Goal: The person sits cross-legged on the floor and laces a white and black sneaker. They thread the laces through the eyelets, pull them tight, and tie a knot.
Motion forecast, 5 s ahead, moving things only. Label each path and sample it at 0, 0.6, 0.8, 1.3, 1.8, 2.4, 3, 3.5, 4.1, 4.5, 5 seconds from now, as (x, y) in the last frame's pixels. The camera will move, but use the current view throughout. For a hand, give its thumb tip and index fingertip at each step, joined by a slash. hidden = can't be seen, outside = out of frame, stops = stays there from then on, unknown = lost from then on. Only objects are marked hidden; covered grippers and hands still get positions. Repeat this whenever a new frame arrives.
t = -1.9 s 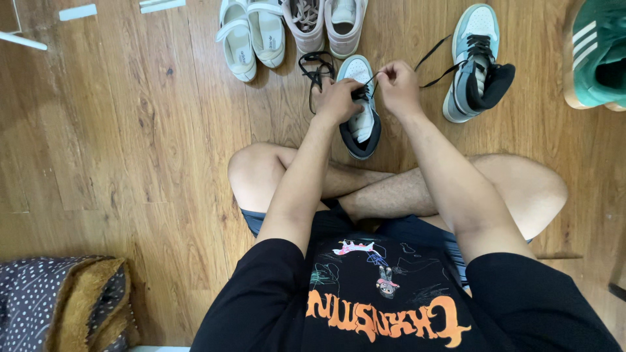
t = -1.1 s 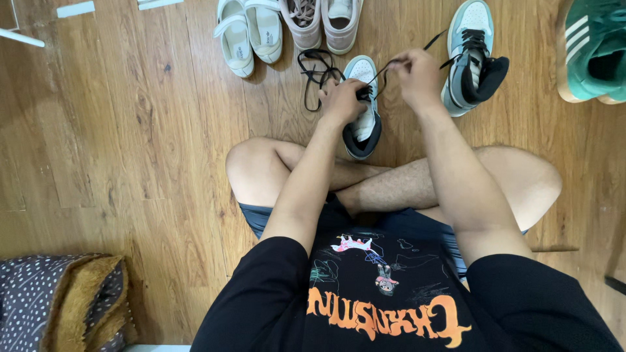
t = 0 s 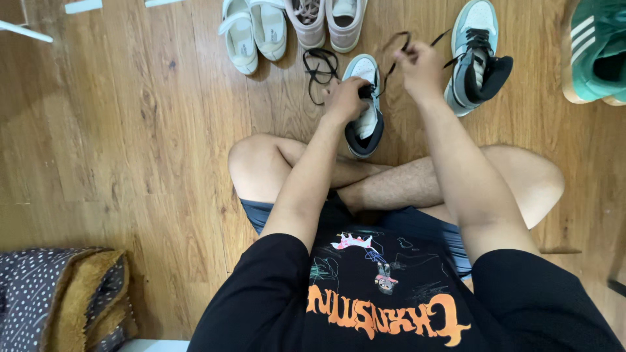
black shoelace: (360, 76) (347, 78) (349, 79) (362, 77) (364, 79) (363, 80) (365, 78) (365, 79) stops
left hand: (367, 108)/(375, 86) (370, 108)/(372, 85) (369, 109)/(373, 86) (370, 106)/(373, 84) (366, 105)/(372, 85) (369, 108)/(374, 87) (371, 107)/(372, 89) (358, 105)/(357, 100) (354, 84)/(363, 80) (359, 100)/(359, 101) (363, 96)/(364, 99)
right hand: (391, 49)/(394, 55) (375, 86)/(380, 88) (365, 99)/(368, 97) (366, 102)/(377, 103) (361, 95)/(376, 104) (361, 99)/(375, 97) (357, 99)/(379, 97) (373, 100)/(369, 95) (367, 107)/(361, 100) (369, 108)/(363, 82) (366, 108)/(363, 86)

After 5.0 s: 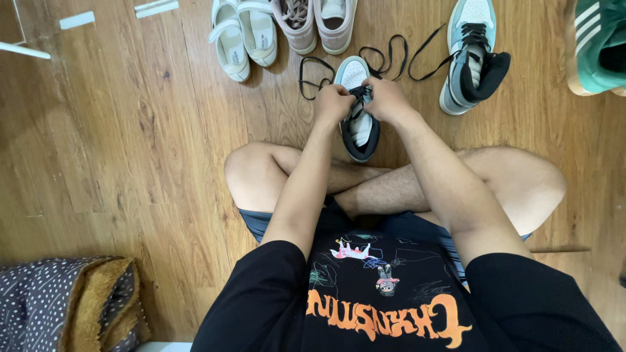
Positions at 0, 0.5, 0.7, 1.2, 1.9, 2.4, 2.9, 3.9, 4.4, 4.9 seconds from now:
black shoelace: (357, 85) (357, 84) (355, 85) (356, 85) (352, 86) (352, 84) (352, 83) (349, 83) (340, 82) (335, 83)
left hand: (356, 98)/(356, 101) (357, 87)/(361, 93) (353, 100)/(352, 95) (355, 96)/(355, 92) (346, 90)/(350, 86) (354, 71)/(356, 70) (359, 94)/(355, 90) (349, 93)/(339, 80) (315, 46)/(306, 45) (342, 84)/(345, 81)
right hand: (359, 110)/(356, 87) (366, 111)/(362, 88) (364, 110)/(364, 87) (365, 108)/(364, 85) (364, 108)/(358, 88) (366, 109)/(360, 92) (365, 108)/(359, 88) (367, 109)/(364, 87) (370, 110)/(362, 81) (370, 109)/(366, 79)

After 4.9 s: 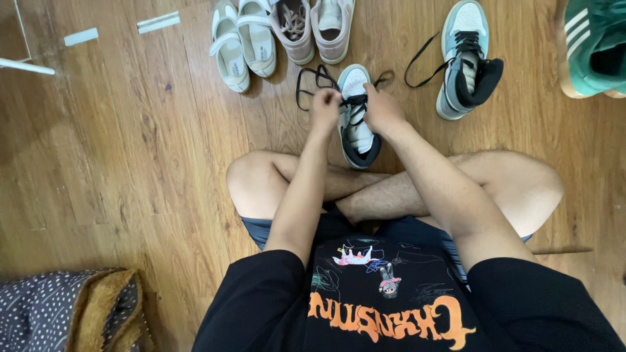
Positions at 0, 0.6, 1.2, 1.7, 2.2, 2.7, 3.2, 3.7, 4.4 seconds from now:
black shoelace: (335, 91) (324, 79) (331, 89) (331, 84) (330, 83) (325, 86) (325, 87) (324, 87) (325, 94)
left hand: (341, 92)/(344, 89) (277, 40)/(278, 33) (357, 109)/(346, 109) (337, 79)/(332, 80) (347, 94)/(336, 76) (351, 113)/(348, 106) (354, 113)/(354, 103) (353, 112)/(354, 101) (347, 116)/(352, 106)
right hand: (370, 116)/(365, 86) (375, 114)/(366, 88) (366, 117)/(368, 88) (370, 118)/(368, 89) (357, 109)/(361, 108) (349, 107)/(356, 108) (352, 98)/(357, 102) (350, 101)/(354, 101) (359, 104)/(357, 99)

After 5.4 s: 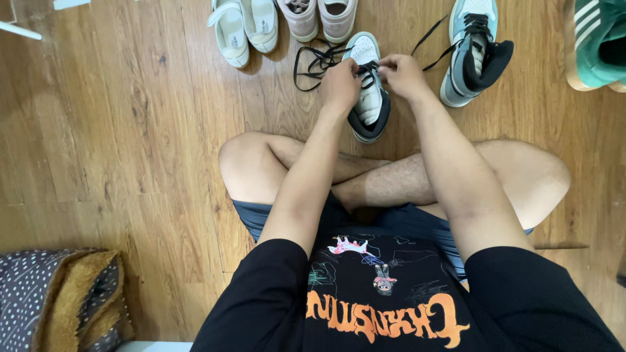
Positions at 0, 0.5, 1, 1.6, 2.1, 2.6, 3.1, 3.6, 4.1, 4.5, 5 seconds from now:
black shoelace: (331, 66) (335, 62) (337, 63) (331, 63) (332, 60) (335, 59) (344, 57) (358, 57) (360, 56) (358, 61) (363, 54)
left hand: (356, 81)/(361, 73) (369, 80)/(379, 60) (370, 82)/(372, 63) (369, 83)/(369, 67) stops
right hand: (375, 68)/(371, 68) (377, 48)/(376, 51) (380, 43)/(377, 47) (403, 18)/(398, 25) (376, 50)/(372, 47) (370, 67)/(376, 70) (368, 75)/(371, 67) (371, 54)/(392, 45) (393, 17)/(397, 28) (372, 67)/(372, 69) (371, 58)/(382, 47)

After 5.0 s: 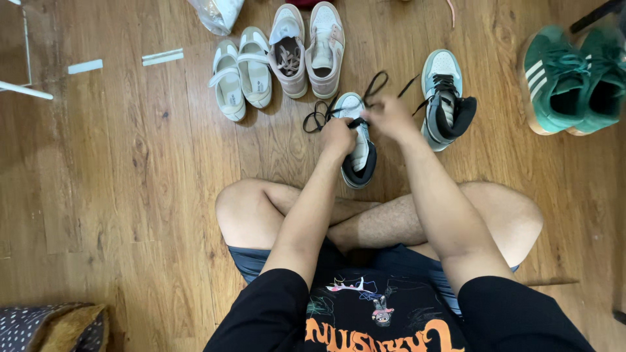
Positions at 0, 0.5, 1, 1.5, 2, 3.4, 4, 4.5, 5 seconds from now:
left hand: (358, 133)/(356, 122) (359, 133)/(356, 122) (345, 120)/(345, 131) (353, 125)/(351, 128) (359, 114)/(353, 128) (349, 124)/(346, 122) (361, 103)/(357, 105) (351, 108)/(349, 109) (348, 123)/(344, 124)
right hand: (355, 114)/(364, 104) (363, 98)/(365, 92) (357, 144)/(369, 143) (352, 135)/(360, 121) (358, 134)/(357, 123) stops

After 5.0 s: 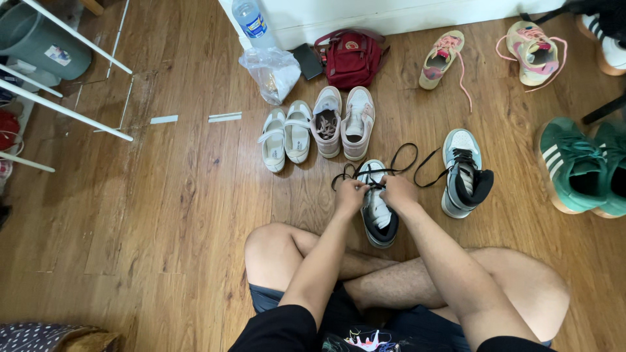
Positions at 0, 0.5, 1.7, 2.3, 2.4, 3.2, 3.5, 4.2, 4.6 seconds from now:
left hand: (375, 185)/(371, 185) (377, 174)/(368, 174) (368, 187)/(365, 192) (360, 166)/(343, 147) (369, 184)/(345, 175) (375, 189)/(372, 190) (375, 176)/(375, 177) (374, 188)/(373, 188) (362, 152)/(364, 152)

